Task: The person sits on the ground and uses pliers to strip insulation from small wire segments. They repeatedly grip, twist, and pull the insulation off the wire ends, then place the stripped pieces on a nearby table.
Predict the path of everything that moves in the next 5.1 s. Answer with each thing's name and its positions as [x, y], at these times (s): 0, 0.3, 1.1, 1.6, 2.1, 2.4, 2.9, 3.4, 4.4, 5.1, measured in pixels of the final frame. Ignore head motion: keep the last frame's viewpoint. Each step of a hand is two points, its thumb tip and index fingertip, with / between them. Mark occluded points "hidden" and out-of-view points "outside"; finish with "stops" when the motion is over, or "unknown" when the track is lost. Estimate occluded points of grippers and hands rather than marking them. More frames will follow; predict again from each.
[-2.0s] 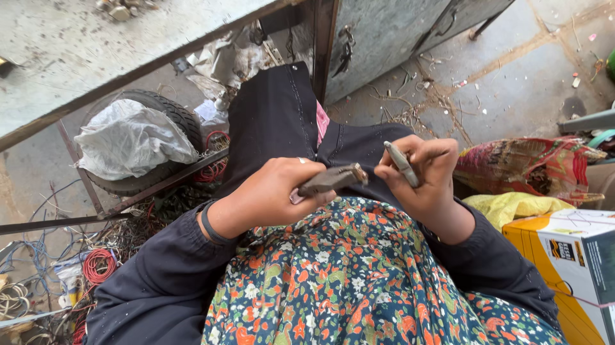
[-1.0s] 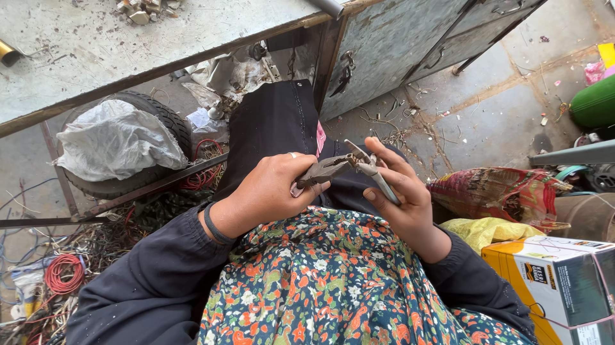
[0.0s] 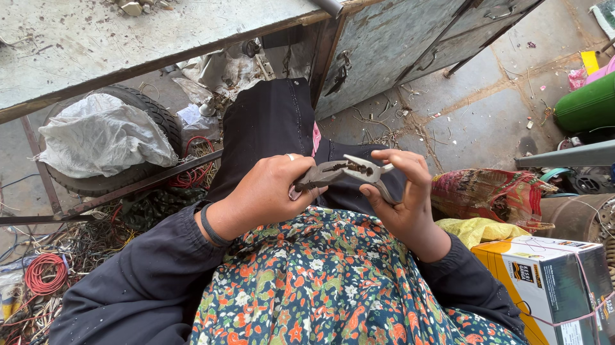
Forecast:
dark combination pliers with red handles: [315, 176] [316, 179] [316, 191] [318, 198] [311, 230] [309, 250] [324, 215] [304, 166] [304, 186] [314, 205]
silver long-nose pliers: [372, 173] [368, 179] [370, 186] [372, 187] [367, 226] [365, 250] [386, 213] [370, 148] [398, 149] [409, 156]
small metal terminal piece: [354, 167] [349, 171] [347, 183] [347, 186] [347, 228] [348, 252] [366, 213] [360, 198] [377, 178] [362, 198]
left hand: [321, 191]/[311, 181] [322, 191]/[309, 182] [318, 204]/[312, 198] [321, 223]/[312, 217] [301, 263]/[294, 257] [284, 275]/[274, 269] [309, 251]/[296, 251] [308, 195]/[301, 202] [306, 214]/[295, 202] [313, 228]/[308, 217]
right hand: [362, 188]/[393, 160] [351, 192]/[368, 153] [376, 186]/[369, 166] [378, 188]/[372, 169] [371, 210]/[366, 196] [376, 214]/[366, 212] [364, 184]/[377, 168] [357, 169]/[352, 167] [385, 179]/[382, 173] [373, 197]/[372, 187]

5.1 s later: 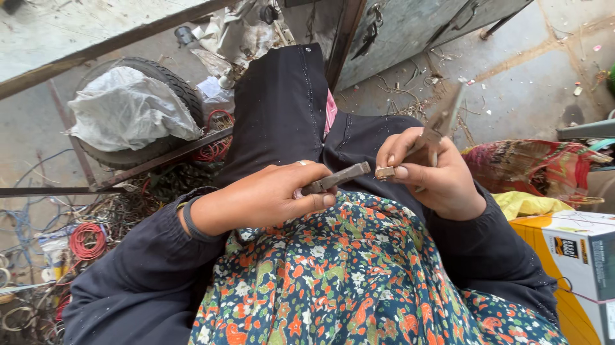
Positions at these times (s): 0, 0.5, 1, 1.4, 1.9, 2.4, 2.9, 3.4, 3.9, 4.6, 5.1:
dark combination pliers with red handles: [333, 180] [334, 194] [335, 193] [335, 198] [333, 179] [333, 187] [329, 196] [286, 154] [301, 170] [309, 177] [309, 184]
silver long-nose pliers: [439, 127] [393, 124] [398, 128] [385, 138] [414, 134] [402, 157] [402, 184] [392, 156] [353, 183] [360, 188] [362, 192]
small metal terminal piece: [385, 172] [370, 181] [374, 183] [375, 195] [369, 166] [364, 172] [363, 185] [307, 134] [329, 157] [337, 172] [338, 179]
left hand: [333, 204]/[327, 193] [334, 216]/[331, 199] [332, 216]/[333, 202] [334, 220]/[331, 203] [337, 199]/[328, 193] [330, 216]/[331, 190] [325, 212]/[311, 202] [294, 166]/[284, 156] [296, 185]/[291, 165] [296, 188]/[294, 167] [294, 192]/[296, 172]
right hand: [397, 172]/[396, 162] [376, 172]/[370, 166] [387, 170]/[380, 174] [379, 179]/[371, 180] [370, 182]/[373, 152] [368, 182]/[368, 164] [371, 195]/[365, 173] [404, 188]/[365, 165] [359, 227]/[346, 184] [355, 250]/[351, 181] [364, 212]/[356, 187]

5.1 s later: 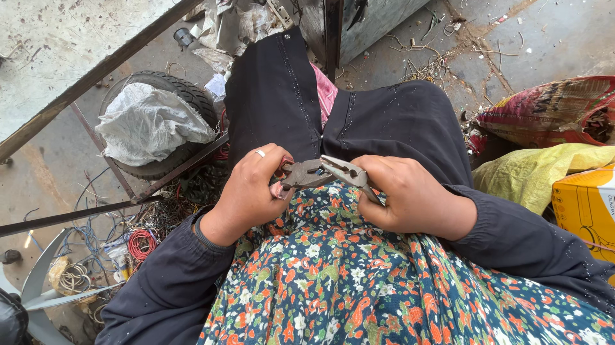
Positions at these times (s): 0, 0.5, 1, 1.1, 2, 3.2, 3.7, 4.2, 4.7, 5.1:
dark combination pliers with red handles: [303, 174] [307, 203] [307, 194] [307, 185] [295, 171] [306, 186] [313, 193] [288, 167] [297, 178] [298, 182]
silver long-nose pliers: [356, 176] [365, 196] [363, 182] [361, 175] [346, 181] [360, 179] [366, 174] [353, 190] [346, 188] [344, 188]
small metal terminal piece: [329, 166] [332, 170] [336, 175] [332, 160] [320, 159] [329, 166] [343, 168] [307, 147] [322, 163] [320, 168]
left hand: [289, 184]/[288, 164] [306, 220]/[297, 204] [304, 218]/[305, 211] [310, 206]/[299, 200] [286, 185]/[281, 162] [302, 202]/[299, 185] [312, 220]/[307, 213] [293, 185]/[280, 176] [290, 195]/[284, 174] [292, 196]/[284, 178]
right hand: [361, 197]/[349, 172] [374, 200]/[367, 180] [367, 197]/[358, 169] [365, 207]/[353, 168] [365, 217]/[346, 181] [369, 191]/[366, 176] [371, 183]/[369, 163] [366, 220]/[354, 194] [354, 224]/[346, 192] [360, 221]/[343, 191]

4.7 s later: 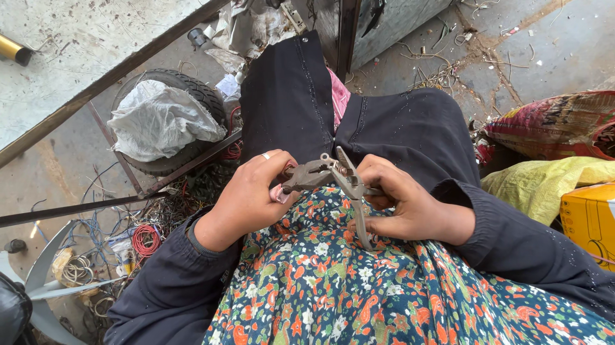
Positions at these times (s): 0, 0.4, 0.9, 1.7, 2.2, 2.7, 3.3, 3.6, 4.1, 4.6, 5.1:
dark combination pliers with red handles: [305, 176] [305, 180] [303, 179] [301, 181] [311, 173] [315, 167] [308, 168] [304, 170] [303, 171] [290, 165] [296, 166]
silver long-nose pliers: [353, 187] [351, 187] [347, 184] [351, 180] [366, 158] [368, 151] [362, 148] [359, 148] [359, 153] [359, 156] [362, 158]
small metal terminal piece: [330, 162] [327, 167] [322, 166] [322, 166] [327, 152] [331, 146] [319, 144] [324, 146] [326, 151] [327, 156] [333, 154]
left hand: [298, 193]/[292, 172] [299, 194]/[292, 176] [296, 197]/[290, 176] [296, 192]/[290, 176] [314, 185]/[302, 170] [328, 181]/[311, 174] [325, 179]/[311, 171] [323, 179]/[307, 173] [315, 181]/[302, 163] [280, 178]/[274, 155] [286, 180]/[279, 161]
right hand: [360, 223]/[353, 191] [366, 220]/[350, 191] [361, 242]/[346, 189] [350, 212]/[344, 172] [367, 172]/[367, 122] [384, 163]/[392, 149] [392, 163]/[388, 149] [393, 161]/[365, 130] [387, 171]/[360, 131] [391, 169]/[366, 141] [359, 178]/[388, 166]

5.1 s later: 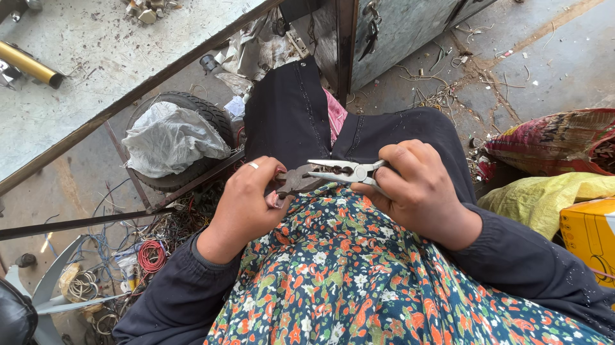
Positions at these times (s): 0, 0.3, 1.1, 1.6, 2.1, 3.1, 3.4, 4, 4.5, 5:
dark combination pliers with red handles: [298, 180] [304, 189] [324, 221] [327, 210] [314, 160] [336, 212] [337, 234] [327, 172] [317, 166] [319, 163]
silver long-nose pliers: [359, 173] [364, 175] [381, 198] [380, 182] [377, 151] [395, 193] [391, 220] [379, 172] [383, 170] [388, 163]
small metal terminal piece: [332, 170] [336, 174] hidden hidden [351, 150] [371, 200] [370, 236] [366, 164] [356, 158] [361, 156]
left hand: [288, 194]/[282, 176] [305, 203]/[293, 188] [316, 256]/[318, 256] [313, 248]/[311, 246] [312, 173]/[307, 153] [330, 242]/[331, 235] [305, 258]/[307, 253] [313, 190]/[305, 170] [295, 177]/[295, 158] [293, 176]/[293, 157]
right hand: [357, 192]/[383, 181] [370, 190]/[385, 177] [374, 181]/[413, 173] [384, 152]/[385, 132] [373, 160]/[359, 123] [385, 164]/[391, 152] [376, 159]/[374, 143] [369, 171]/[358, 132] [390, 179]/[351, 145] [399, 182]/[354, 149]

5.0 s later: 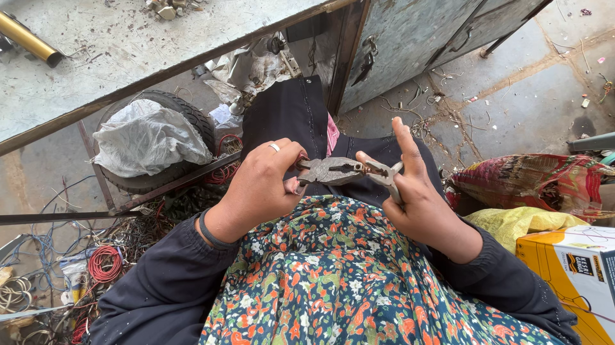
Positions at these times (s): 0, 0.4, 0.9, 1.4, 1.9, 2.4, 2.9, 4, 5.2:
dark combination pliers with red handles: [323, 171] [323, 174] [322, 183] [340, 212] [338, 184] [355, 192] [352, 190] [346, 191] [332, 184]
silver long-nose pliers: [385, 176] [383, 179] [383, 182] [396, 202] [441, 188] [446, 157] [438, 155] [434, 133] [361, 184]
small metal terminal piece: [363, 168] [364, 175] [361, 177] [377, 203] [368, 166] [387, 178] [383, 174] [376, 175] [359, 166]
left hand: [296, 181]/[299, 163] [295, 179]/[297, 162] [309, 196]/[303, 181] [325, 239]/[316, 229] [323, 222]/[316, 222] [336, 226]/[331, 216] [336, 225]/[331, 216] [329, 226]/[321, 221] [320, 222]/[318, 220]
right hand: [393, 196]/[357, 160] [393, 193]/[361, 156] [389, 194]/[399, 193] [396, 181]/[380, 159] [401, 165]/[402, 155] [393, 183]/[399, 172] [390, 187]/[396, 169] [384, 187]/[392, 170] [386, 196]/[378, 191]

